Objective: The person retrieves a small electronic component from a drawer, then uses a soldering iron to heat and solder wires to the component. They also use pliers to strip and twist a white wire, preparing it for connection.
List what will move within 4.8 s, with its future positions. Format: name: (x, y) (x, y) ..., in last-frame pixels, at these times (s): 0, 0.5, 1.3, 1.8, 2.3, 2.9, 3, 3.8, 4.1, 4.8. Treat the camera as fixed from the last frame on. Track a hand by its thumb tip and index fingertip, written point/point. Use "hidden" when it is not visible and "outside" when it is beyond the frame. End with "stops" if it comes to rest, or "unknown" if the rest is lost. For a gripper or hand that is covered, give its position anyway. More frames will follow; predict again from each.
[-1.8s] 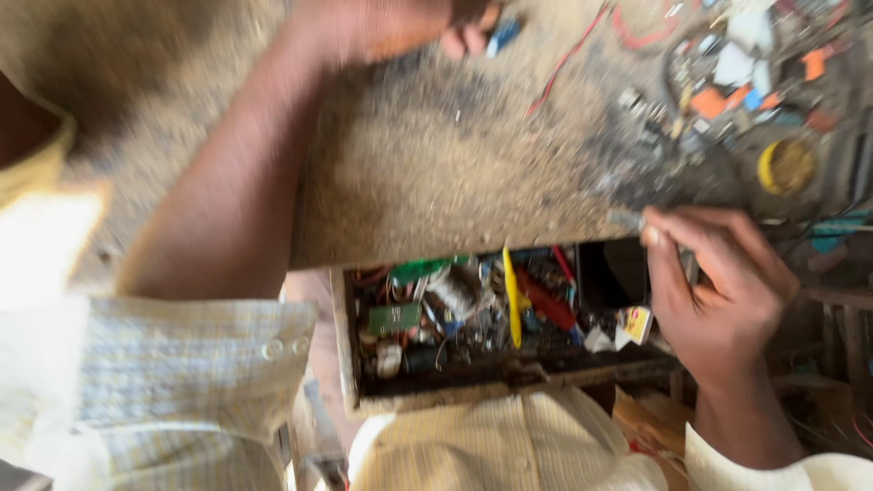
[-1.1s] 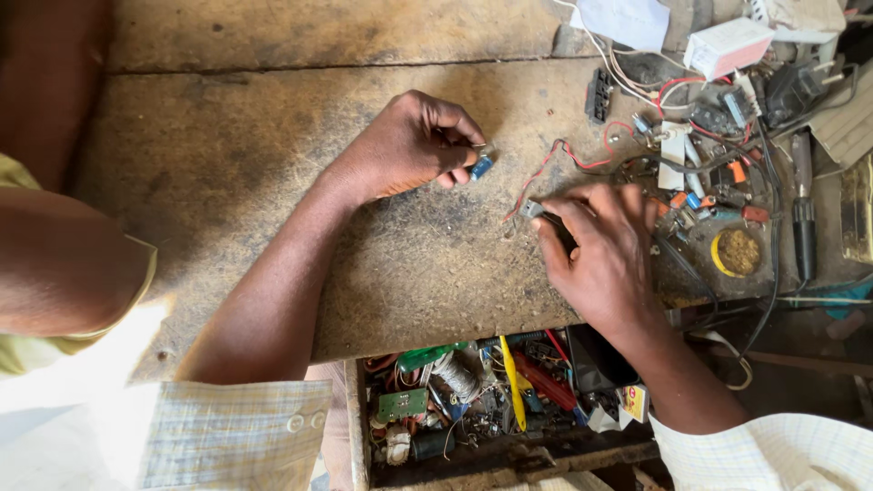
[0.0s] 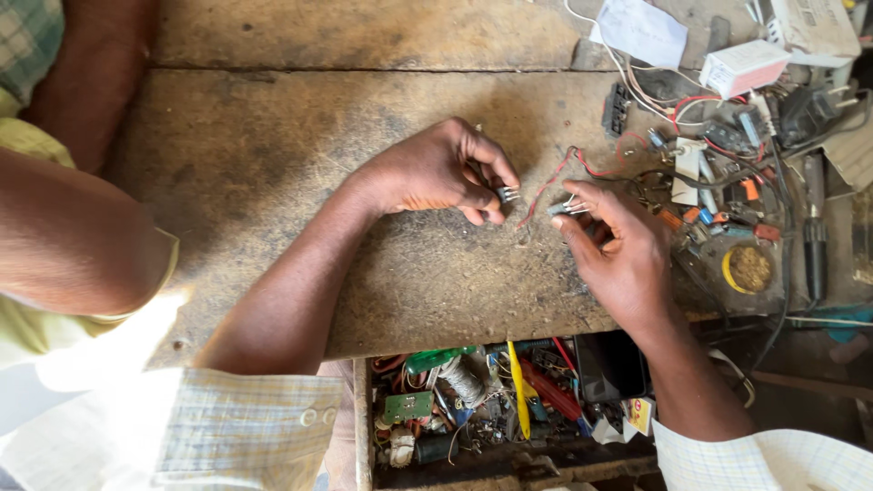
metal-tab transistor: (563, 209) (539, 196) (548, 236) (548, 236) (548, 236) hidden hidden hidden hidden hidden
metal-tab transistor: hidden hidden hidden (651, 261) (535, 173) (516, 189) (516, 190) (523, 194) (527, 184) (516, 192)
left hand: (498, 210)/(515, 190) (508, 203)/(514, 199) (485, 208)/(500, 202) (500, 207)/(510, 199) (492, 200)/(501, 186) (498, 200)/(507, 188) (500, 200)/(509, 187) (511, 204)/(522, 193) stops
right hand: (564, 220)/(574, 186) (540, 208)/(548, 186) (673, 237)/(667, 218) (665, 264)/(668, 252) (543, 184)/(548, 172) (523, 198)/(524, 180) (521, 197)/(523, 180) (529, 199)/(532, 185) (536, 194)/(536, 180) (528, 195)/(529, 184)

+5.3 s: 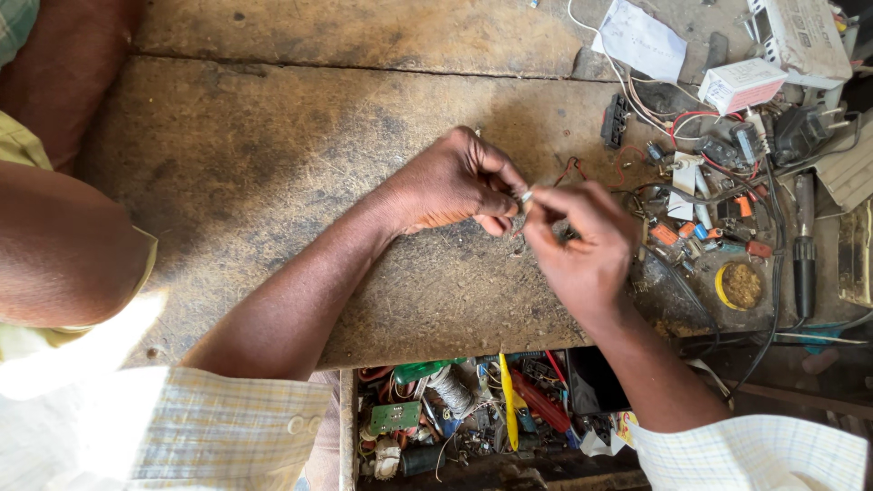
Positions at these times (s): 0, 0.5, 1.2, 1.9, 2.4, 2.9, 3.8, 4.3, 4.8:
metal-tab transistor: (528, 196) (537, 188) (543, 187) (544, 187) (548, 186) (540, 187) (533, 193) (534, 194) (542, 190)
right hand: (538, 208)/(542, 192) (542, 201)/(546, 189) (542, 195)/(548, 184) (546, 199)/(549, 188) (559, 196)/(563, 181) (554, 197)/(557, 180) (548, 196)/(551, 187) (548, 199)/(551, 189) (548, 198)/(551, 194)

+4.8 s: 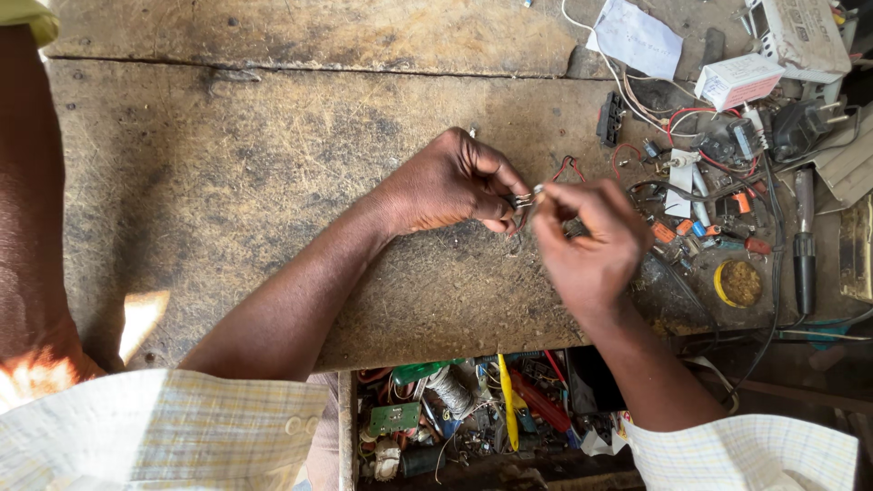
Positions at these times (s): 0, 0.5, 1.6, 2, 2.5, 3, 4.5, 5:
metal-tab transistor: (539, 190) (543, 189) (535, 196) (539, 193) (546, 256) stops
left hand: (510, 213)/(522, 202) (510, 215)/(525, 202) (502, 207)/(517, 203) (489, 211)/(508, 200) (489, 203)/(507, 192) (496, 207)/(512, 198) unknown
right hand: (545, 197)/(548, 193) (546, 198)/(550, 189) (542, 207)/(548, 192) (545, 198)/(554, 183) (567, 267)/(570, 245) (713, 299)/(772, 279) (547, 236)/(569, 231) (575, 251)/(602, 237)

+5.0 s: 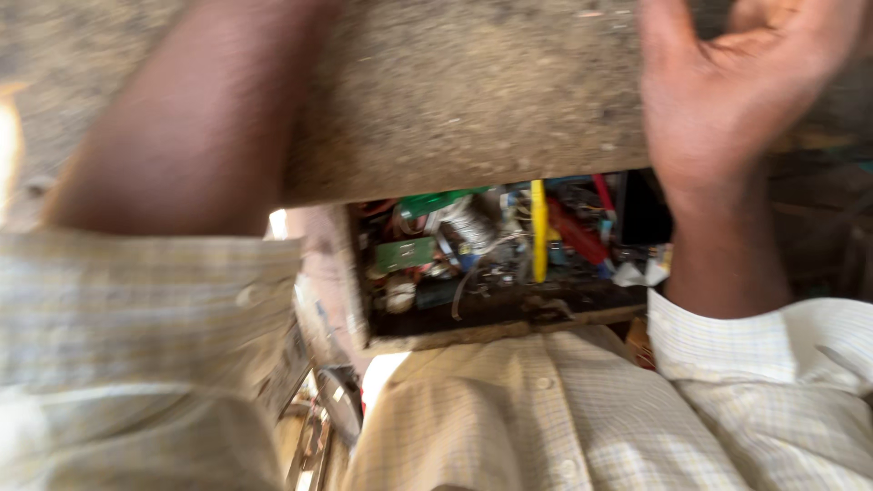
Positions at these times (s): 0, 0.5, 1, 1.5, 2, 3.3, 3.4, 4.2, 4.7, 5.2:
round yellow flux tin: hidden (689, 33) (570, 37) stops
black power cord: outside outside outside outside outside outside outside outside (820, 19) (820, 19)
right hand: (677, 11)/outside (655, 59)/outside (573, 98)/(694, 15) (777, 92)/(853, 58) (776, 11)/outside (781, 20)/(813, 10) outside (847, 12)/outside outside unknown

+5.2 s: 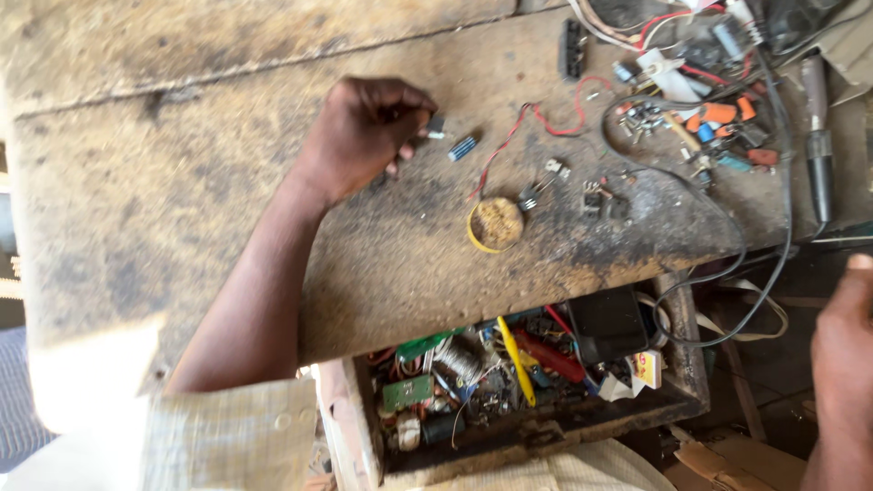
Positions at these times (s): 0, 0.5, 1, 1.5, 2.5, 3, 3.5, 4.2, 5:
black three-legged transistor: (434, 123) (410, 137) (486, 194) (499, 224) (487, 216) (494, 223) (489, 221) (469, 219) (445, 217)
left hand: (424, 117)/(436, 114) (402, 126)/(412, 126) (483, 183)/(491, 171) (504, 206)/(496, 171) (482, 264)/(523, 112) (481, 251)/(531, 120) (488, 249)/(530, 118) (388, 89)/outside unknown

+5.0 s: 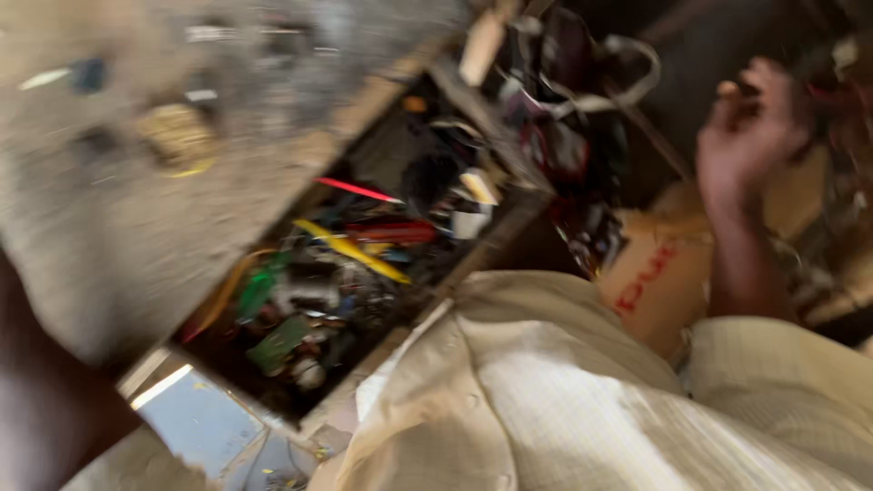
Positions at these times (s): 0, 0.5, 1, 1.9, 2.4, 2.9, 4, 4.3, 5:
red and white cloth bag: (552, 130) (552, 130) (552, 130) (607, 143) (575, 152) (506, 172) (346, 352) (383, 302) (319, 375)
yellow and blue analog multimeter: hidden hidden hidden hidden hidden hidden (341, 389) (341, 389) (359, 389)
right hand: (734, 92)/(749, 67) (591, 128)/(605, 108) (550, 149)/(561, 115) (722, 86)/(715, 96) unknown

